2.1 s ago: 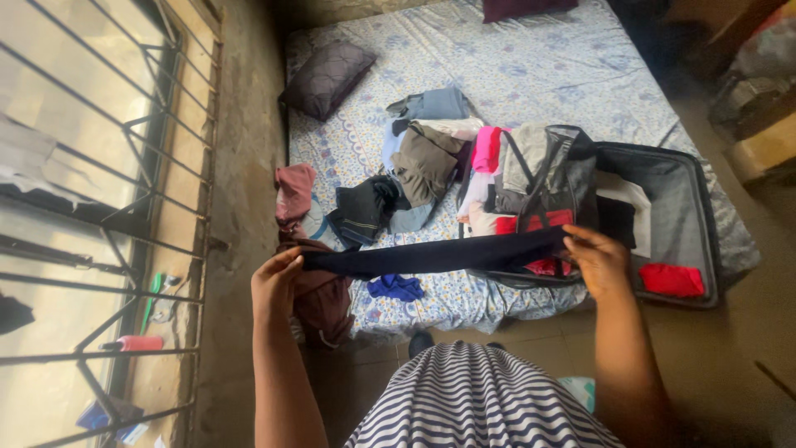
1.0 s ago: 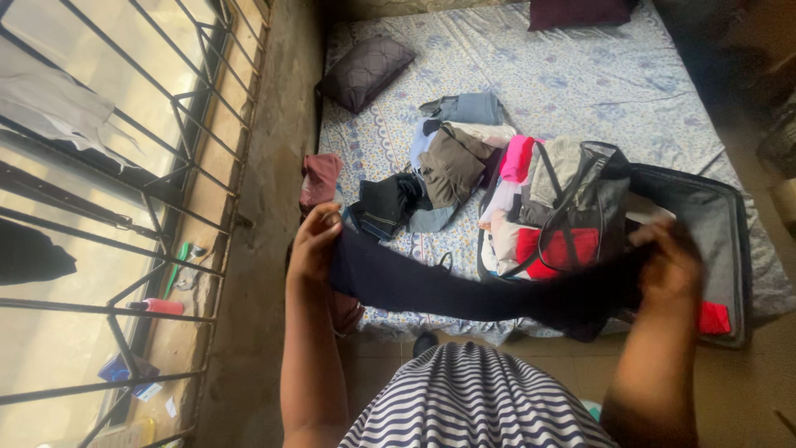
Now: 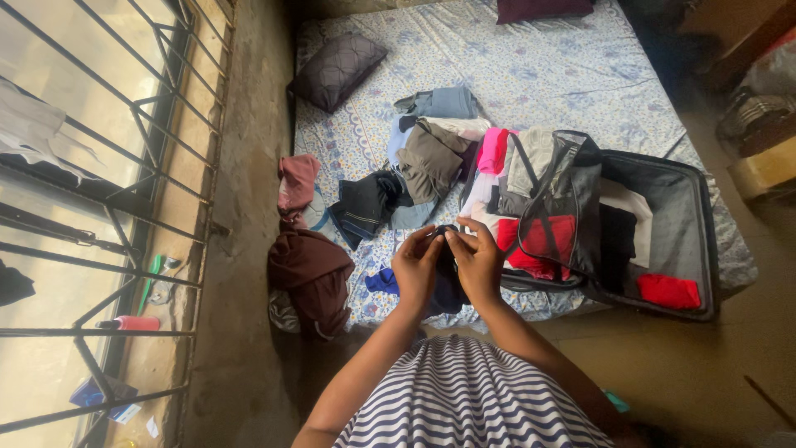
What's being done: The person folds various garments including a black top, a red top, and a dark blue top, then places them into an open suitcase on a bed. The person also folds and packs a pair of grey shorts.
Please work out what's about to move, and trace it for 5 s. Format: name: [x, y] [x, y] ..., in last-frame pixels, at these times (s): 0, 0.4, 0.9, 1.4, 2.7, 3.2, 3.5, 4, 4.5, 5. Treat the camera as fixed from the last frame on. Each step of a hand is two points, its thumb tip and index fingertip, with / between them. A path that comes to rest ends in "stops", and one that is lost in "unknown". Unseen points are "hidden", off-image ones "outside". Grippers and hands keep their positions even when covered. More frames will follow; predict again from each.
dark navy garment: [445, 268] [438, 244] [430, 261] [437, 255] [436, 245] [453, 269] [451, 282] [471, 280] [464, 277] [466, 288]
left hand: [440, 240]/[433, 228] [437, 238]/[424, 221] [419, 221]/[407, 206] [432, 217]/[425, 200] [375, 212]/[365, 207] [395, 221]/[386, 212] [395, 213]/[389, 205] [401, 242]/[417, 252] [435, 268]/[442, 264] [445, 263]/[453, 252]
right hand: [451, 235]/[458, 221] [463, 245]/[470, 220] [454, 260]/[459, 253] [438, 296]/[444, 273] [509, 257]/[510, 247] [515, 290]/[512, 270] [500, 291]/[472, 272] [517, 265]/[477, 249] [482, 255]/[471, 255] [496, 290]/[504, 270]

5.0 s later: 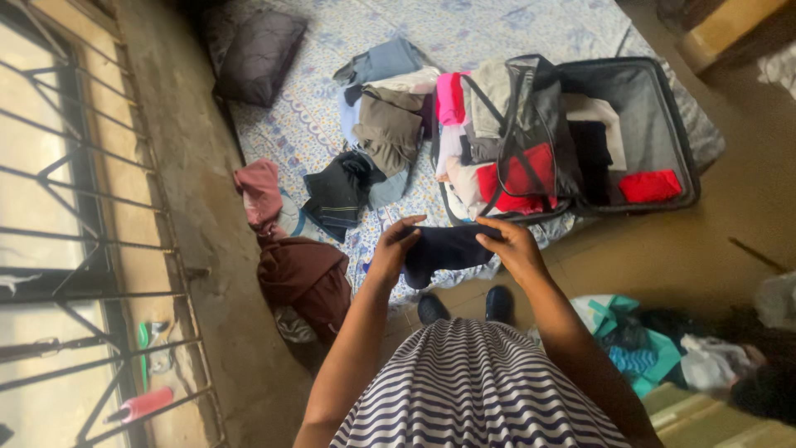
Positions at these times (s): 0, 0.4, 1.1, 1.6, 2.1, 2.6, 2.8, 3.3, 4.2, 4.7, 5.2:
dark navy garment: [448, 249] [470, 248] [625, 269] [731, 272] [759, 185] [753, 102] [744, 96] [690, 145] [620, 185] [612, 188] [606, 188]
left hand: [419, 234]/[423, 220] [447, 222]/[455, 207] [628, 188]/[629, 192] [692, 203]/[700, 180] [785, 144]/[754, 136] [742, 86]/[740, 87] [735, 89]/[729, 90] [686, 147]/[678, 147] [614, 186]/[595, 179] [627, 201]/[622, 195] [627, 202]/[617, 197]
right hand: [476, 239]/[477, 217] [509, 270]/[527, 264] [677, 283]/[653, 256] outside/[772, 266] [789, 196]/[766, 175] outside [794, 105]/[779, 104] [701, 148]/[674, 141] [621, 183]/[614, 178] [618, 182]/[611, 185] [607, 186]/[606, 175]

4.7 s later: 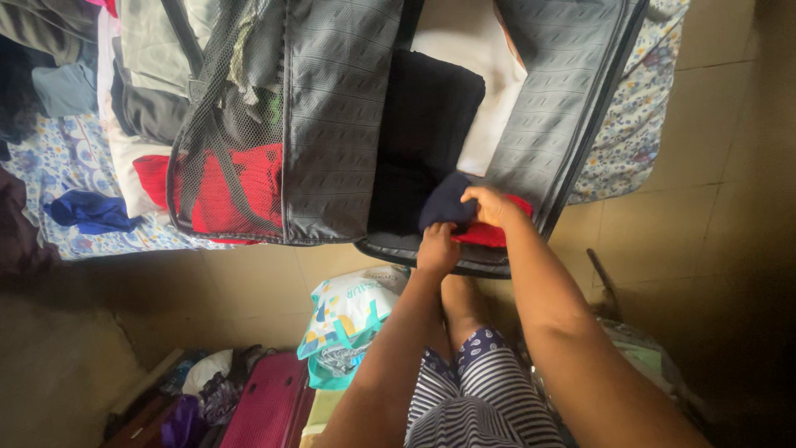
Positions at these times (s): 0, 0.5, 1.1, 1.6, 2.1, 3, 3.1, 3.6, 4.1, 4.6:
left hand: [453, 238]/[453, 225] [447, 245]/[442, 226] [449, 249]/[439, 239] [439, 280]/[426, 255] outside/[248, 408] outside outside outside unknown
right hand: [463, 196]/[456, 192] [453, 188]/[461, 168] [438, 216]/[453, 184] [464, 273]/[472, 230] [473, 408]/[472, 348] outside outside outside outside outside

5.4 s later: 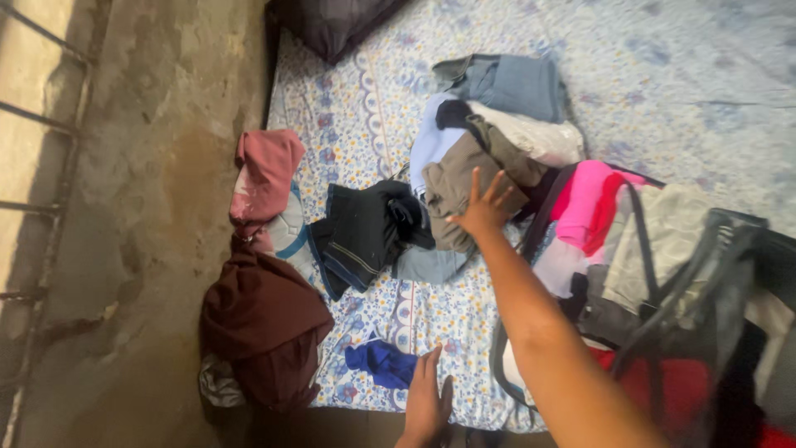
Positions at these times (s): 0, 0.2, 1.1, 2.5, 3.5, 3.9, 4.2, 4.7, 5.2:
olive grey ribbed shorts: [507, 152] [507, 152] [507, 152] [395, 324] [405, 344] [432, 387] outside outside outside
taupe grey garment: [458, 189] [458, 193] [478, 371] stops
white folded garment in plastic: [537, 134] [537, 134] [537, 134] [446, 272] [468, 281] stops
light blue shirt: [432, 139] [432, 139] [432, 139] [375, 237] hidden hidden hidden hidden hidden
small black garment: [453, 115] [453, 115] [453, 115] [373, 303] [392, 319] stops
left hand: [450, 383]/[439, 351] [451, 368]/[438, 336] [514, 222]/[529, 201] [417, 324]/[426, 313] [416, 378]/[395, 367] [374, 394]/[392, 374] outside outside outside
right hand: [453, 221]/[476, 172] [462, 219]/[472, 185] [537, 300]/[554, 248] [535, 287]/[543, 246] [443, 343]/[445, 347] [476, 421]/[485, 411] outside outside outside

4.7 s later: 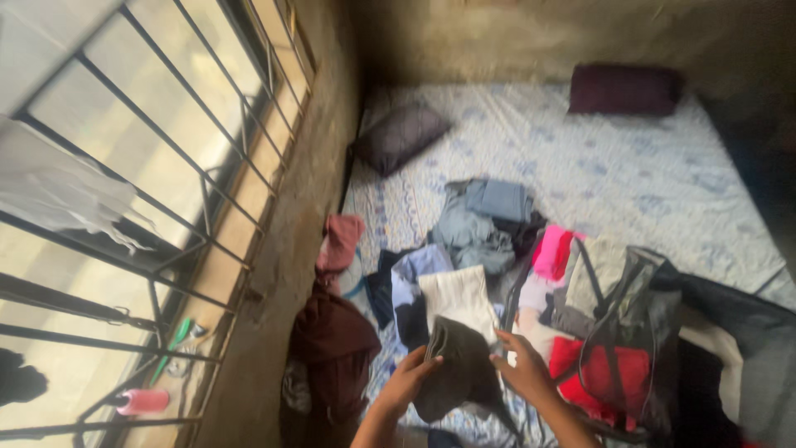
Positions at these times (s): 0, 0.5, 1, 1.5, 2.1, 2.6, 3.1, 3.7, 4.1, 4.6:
olive grey ribbed shorts: [458, 370] [446, 368] [453, 384] [458, 344] [462, 362] [463, 367] [456, 415] [454, 359] [449, 381] [406, 369]
left hand: [438, 357]/[445, 351] [437, 341]/[436, 328] [359, 361]/[368, 344] [350, 378]/[365, 351] [353, 368]/[363, 353] [364, 414]/[363, 415] [344, 399]/[343, 391] [342, 346]/[343, 321] [361, 351]/[335, 315] [361, 365]/[355, 334]
right hand: [490, 358]/[493, 334] [456, 370]/[453, 345] [526, 344]/[519, 327] [550, 316]/[551, 305] [564, 312]/[562, 299] [561, 308]/[562, 304] [579, 348]/[577, 332] [552, 354]/[573, 343] [553, 363]/[546, 340] [525, 420]/[447, 411]

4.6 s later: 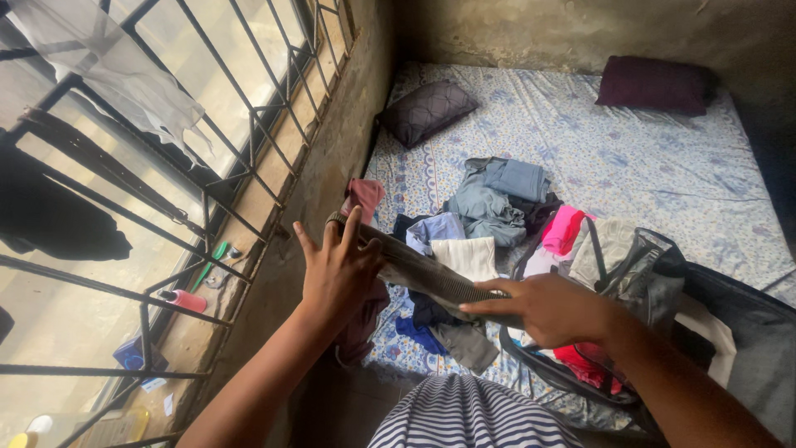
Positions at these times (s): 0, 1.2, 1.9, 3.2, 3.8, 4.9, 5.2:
olive grey ribbed shorts: [423, 274] [446, 272] [450, 248] [433, 288] [437, 279] [439, 285] [449, 300]
left hand: [382, 269]/[378, 244] [396, 287]/[396, 274] [441, 294]/[443, 280] [389, 281]/[393, 263] [386, 249]/[375, 225] [406, 283]/[403, 266] [401, 266]/[403, 246]
right hand: [526, 322]/[457, 311] [465, 259]/[467, 243] [463, 264]/[474, 224] [475, 291]/[482, 267] [461, 306]/[450, 284] [474, 281]/[472, 260] [486, 287]/[481, 285]

